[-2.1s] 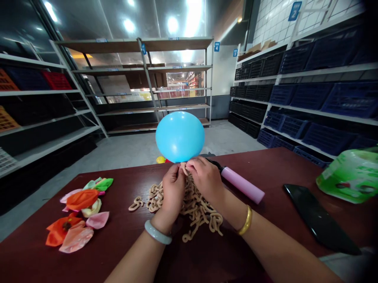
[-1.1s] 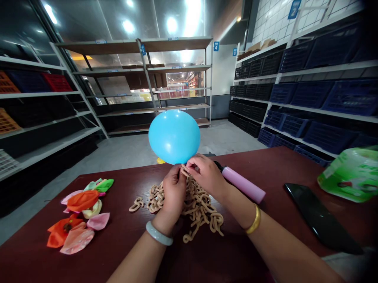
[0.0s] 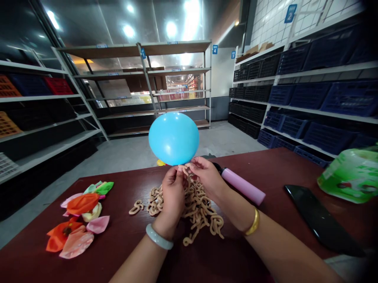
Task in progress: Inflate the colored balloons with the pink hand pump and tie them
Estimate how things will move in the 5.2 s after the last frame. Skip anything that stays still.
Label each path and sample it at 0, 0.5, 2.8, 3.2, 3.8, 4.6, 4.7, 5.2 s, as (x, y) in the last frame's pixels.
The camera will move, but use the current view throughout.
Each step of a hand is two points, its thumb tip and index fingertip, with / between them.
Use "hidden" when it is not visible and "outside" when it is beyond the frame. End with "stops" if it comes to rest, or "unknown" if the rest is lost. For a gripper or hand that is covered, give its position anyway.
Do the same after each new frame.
blue balloon: (174, 138) (182, 135) hidden hidden hidden (184, 160) stops
pink balloon: (98, 225) (98, 225) (51, 242) (101, 185) (177, 162) (189, 173) (190, 172) (167, 165)
left hand: (182, 168)/(185, 171) (184, 168)/(187, 173) (147, 166)/(150, 162) (147, 164)/(148, 159) (185, 168)/(183, 165) (194, 176)/(196, 172) (195, 177)/(197, 173) (167, 162)/(170, 161)
right hand: (188, 165)/(190, 167) (187, 167)/(187, 168) (144, 164)/(145, 159) (143, 157)/(144, 158) (188, 151)/(185, 156) (192, 161)/(190, 168) (191, 165)/(189, 169) (226, 184)/(231, 175)

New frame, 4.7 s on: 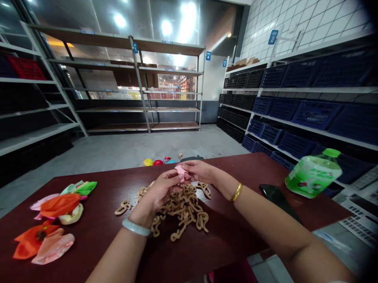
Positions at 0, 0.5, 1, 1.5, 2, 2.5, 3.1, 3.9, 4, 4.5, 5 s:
pink balloon: (181, 172) (160, 165) (149, 167) (150, 170) (160, 168) (156, 164) (157, 167) (146, 163) (146, 163) (139, 161) (139, 163)
pink hand pump: hidden (220, 181) (181, 181) (187, 180) (195, 178) (194, 178) (193, 182) (192, 183) (192, 183) (192, 184) (189, 180)
left hand: (185, 177)/(187, 173) (158, 163)/(161, 162) (149, 164)/(151, 162) (155, 163)/(158, 164) (171, 166)/(172, 165) (164, 162)/(169, 161) (168, 164)/(172, 165) (155, 161)/(157, 162) (152, 161)/(156, 161) (145, 162)/(149, 154) (141, 165)/(149, 156)
right hand: (182, 166)/(180, 170) (212, 184)/(217, 176) (183, 188)/(187, 175) (187, 188)/(190, 177) (191, 187)/(192, 175) (187, 188)/(188, 176) (184, 192)/(186, 179) (187, 192)/(187, 177) (187, 192)/(186, 178) (187, 194)/(185, 180) (188, 188)/(187, 172)

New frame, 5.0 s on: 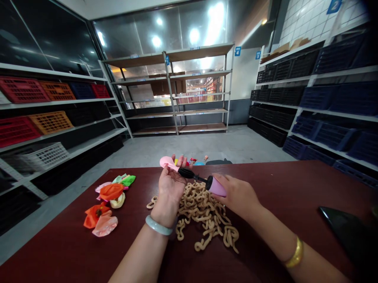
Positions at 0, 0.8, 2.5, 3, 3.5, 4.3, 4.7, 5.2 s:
pink balloon: (167, 162) (181, 156) (179, 165) (158, 160) (151, 159) (128, 160) (162, 161) (135, 159)
pink hand pump: (217, 186) (219, 184) (221, 193) (213, 189) (218, 185) (215, 189) stops
left hand: (168, 164)/(176, 156) (194, 166)/(196, 164) (191, 168)/(190, 170) (172, 161)/(171, 165) (167, 160)/(170, 163) (152, 158)/(151, 163) (183, 166)/(182, 170) (162, 161)/(160, 164)
right hand: (214, 193)/(214, 175) (214, 190)/(216, 171) (214, 198)/(209, 185) (215, 202)/(216, 187) (220, 193)/(224, 184) (216, 198)/(220, 188) stops

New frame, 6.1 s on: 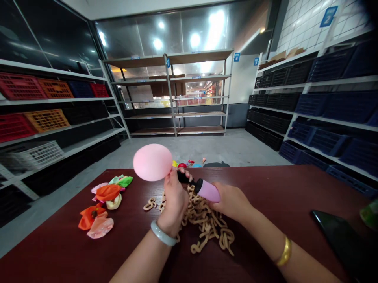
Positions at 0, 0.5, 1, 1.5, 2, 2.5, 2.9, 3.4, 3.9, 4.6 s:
pink balloon: (152, 162) (139, 161) (164, 161) (134, 159) (163, 161) (124, 162) (162, 168) (132, 158) (154, 164) (138, 158)
pink hand pump: (209, 191) (216, 188) (215, 190) (223, 186) (216, 189) (219, 189) (216, 192) stops
left hand: (177, 165)/(176, 169) (169, 163)/(166, 168) (191, 168)/(188, 172) (167, 162)/(164, 166) (192, 170)/(190, 173) (161, 163)/(158, 166) (193, 174)/(192, 178) (164, 164)/(162, 166) (184, 170)/(183, 174) (170, 165)/(168, 171)
right hand: (210, 200)/(214, 191) (216, 196)/(222, 188) (212, 198)/(213, 186) (217, 195)/(222, 185) (210, 198)/(214, 189) (216, 195)/(219, 187) (213, 200)/(214, 191) stops

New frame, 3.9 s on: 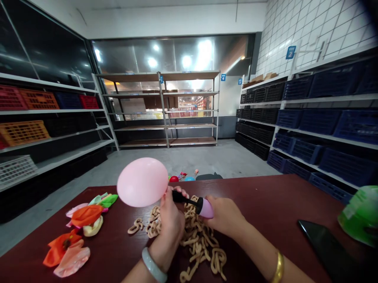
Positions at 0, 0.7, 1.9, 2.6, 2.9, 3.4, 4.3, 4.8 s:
pink balloon: (142, 182) (126, 175) (176, 169) (207, 180) (209, 175) (210, 173) (151, 167) (158, 164)
pink hand pump: (206, 208) (206, 206) (246, 207) (255, 220) stops
beige twist tie: hidden hidden hidden hidden hidden hidden (184, 206) (179, 187)
left hand: (174, 186)/(173, 190) (159, 182)/(157, 188) (183, 188)/(181, 199) (208, 205)/(201, 217) (207, 201)/(206, 214) (208, 203)/(209, 207) (151, 176)/(152, 181) (154, 177)/(156, 181)
right hand: (205, 217)/(207, 208) (204, 215)/(208, 206) (239, 211)/(245, 204) (205, 207)/(201, 197) (209, 200)/(208, 206) (207, 194)/(208, 198) (184, 206)/(184, 204) (179, 179)/(184, 185)

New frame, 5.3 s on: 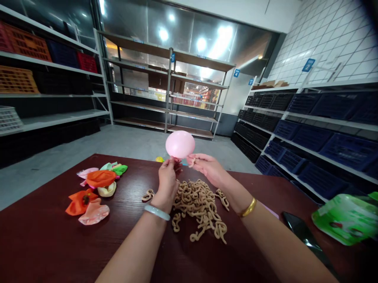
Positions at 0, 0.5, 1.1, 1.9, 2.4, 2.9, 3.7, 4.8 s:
pink balloon: (180, 145) (188, 147) (186, 155) (200, 150) (194, 148) (205, 155) (207, 159) (205, 155)
beige twist tie: (191, 162) (180, 157) (166, 151) (186, 165) (190, 167) (196, 180) (203, 177) (205, 175)
left hand: (175, 155)/(176, 161) (183, 160)/(185, 164) (184, 161)/(181, 165) (191, 165)/(187, 168) (191, 164)/(188, 169) (198, 169)/(200, 172) (204, 173)/(205, 172) (205, 174)/(207, 176)
right hand: (193, 159)/(191, 160) (188, 164)/(188, 168) (177, 142)/(173, 148) (185, 167)/(186, 168) (191, 168)/(192, 171) (202, 174)/(199, 177) (206, 174)/(204, 172) (209, 173)/(208, 172)

